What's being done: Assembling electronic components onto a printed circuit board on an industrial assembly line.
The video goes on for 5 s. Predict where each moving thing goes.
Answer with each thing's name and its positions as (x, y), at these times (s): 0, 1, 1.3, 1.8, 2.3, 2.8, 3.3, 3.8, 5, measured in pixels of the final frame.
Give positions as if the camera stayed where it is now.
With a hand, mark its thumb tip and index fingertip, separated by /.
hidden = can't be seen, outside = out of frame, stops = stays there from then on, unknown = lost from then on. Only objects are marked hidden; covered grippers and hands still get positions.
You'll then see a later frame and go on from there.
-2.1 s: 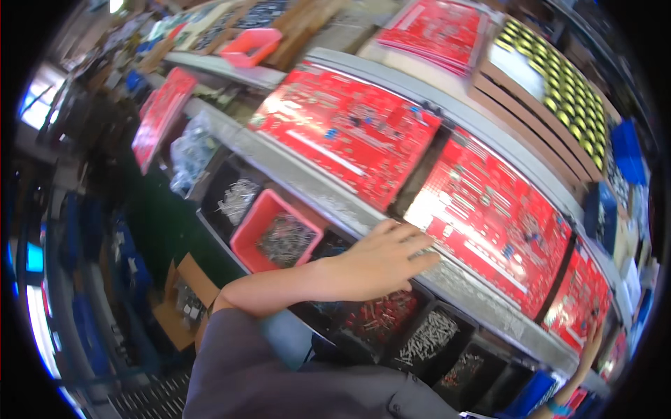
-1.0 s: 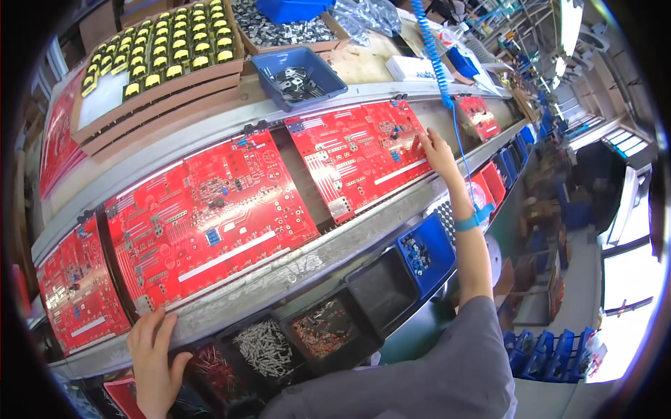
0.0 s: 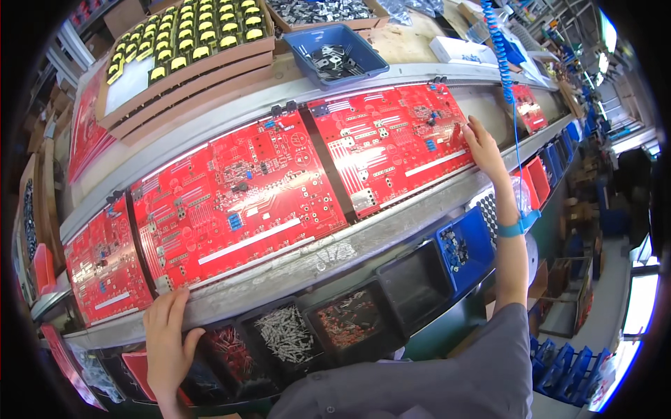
red printed circuit board: (394, 141) (407, 134) (409, 129) (408, 127) (414, 126) (416, 123) (414, 114) (403, 130) (409, 132)
left hand: (199, 336)/(183, 294) (203, 330)/(185, 292) (208, 332)/(188, 294) (211, 339)/(189, 295) (212, 339)/(189, 297) (209, 346)/(202, 315) outside outside (197, 353)/(180, 311)

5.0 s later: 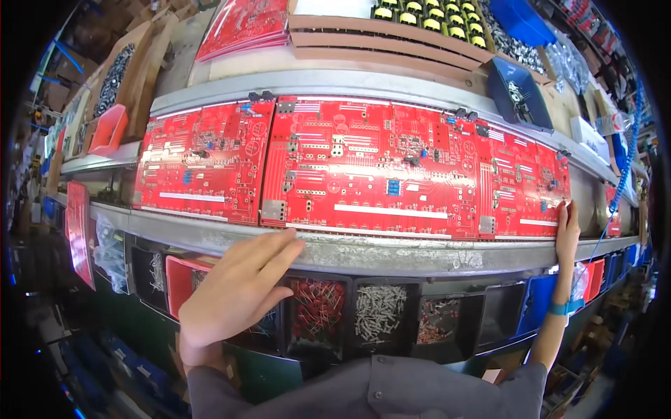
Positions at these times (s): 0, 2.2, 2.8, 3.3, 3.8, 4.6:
left hand: (287, 295)/(302, 246) (315, 277)/(321, 229) (308, 280)/(315, 232) (305, 283)/(314, 235) (303, 286)/(312, 235) unknown

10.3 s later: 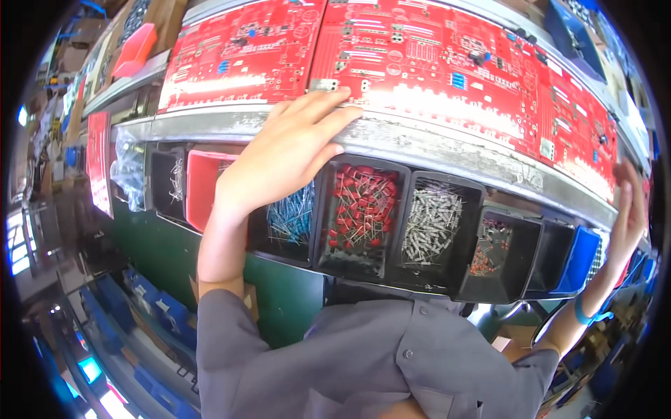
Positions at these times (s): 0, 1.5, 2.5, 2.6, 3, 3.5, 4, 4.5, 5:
left hand: (331, 147)/(355, 108) (315, 148)/(347, 115) stops
right hand: (623, 183)/(622, 163) (343, 250)/(344, 243) (520, 82)/(515, 66) (523, 75)/(519, 60) (524, 68)/(520, 57) (524, 68)/(519, 55) (523, 65)/(520, 55) (530, 72)/(525, 61) (526, 73)/(520, 61)

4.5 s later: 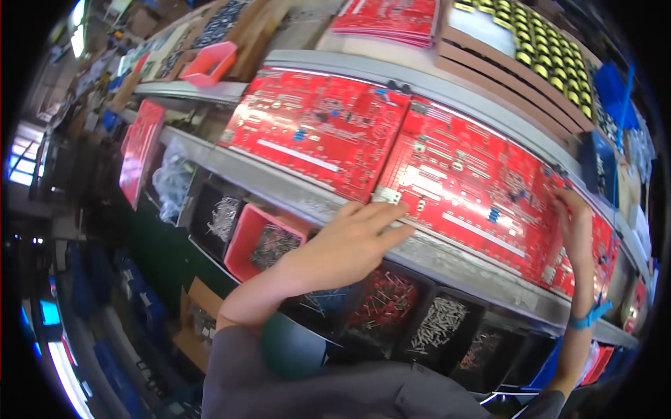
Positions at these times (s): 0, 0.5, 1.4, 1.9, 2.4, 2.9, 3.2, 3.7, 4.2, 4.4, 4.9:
small red capacitor: (555, 197) (547, 197) (545, 196) (536, 187) (537, 186) (546, 191) hidden hidden hidden hidden hidden
right hand: (557, 202)/(555, 192) (553, 202)/(551, 191) (546, 203)/(545, 196) (538, 200)/(538, 192) (539, 197)/(538, 194) (548, 205)/(549, 186) (563, 263)/(569, 241) (576, 298)/(584, 280) (571, 295)/(578, 278) stops

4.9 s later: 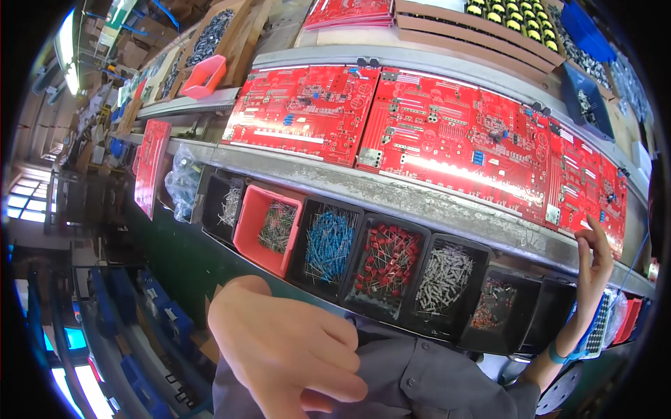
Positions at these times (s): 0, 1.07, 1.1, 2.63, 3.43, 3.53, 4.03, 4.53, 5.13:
left hand: (332, 392)/outside (437, 405)/(483, 399) (435, 401)/(477, 397) (380, 217)/(403, 176) (376, 221)/(397, 182) (376, 222)/(396, 182) unknown
right hand: (583, 239)/(588, 217) (574, 241)/(585, 215) (574, 241)/(585, 215) (562, 250)/(572, 222) (553, 254)/(561, 230) (552, 254)/(562, 230) (552, 255)/(561, 232) stops

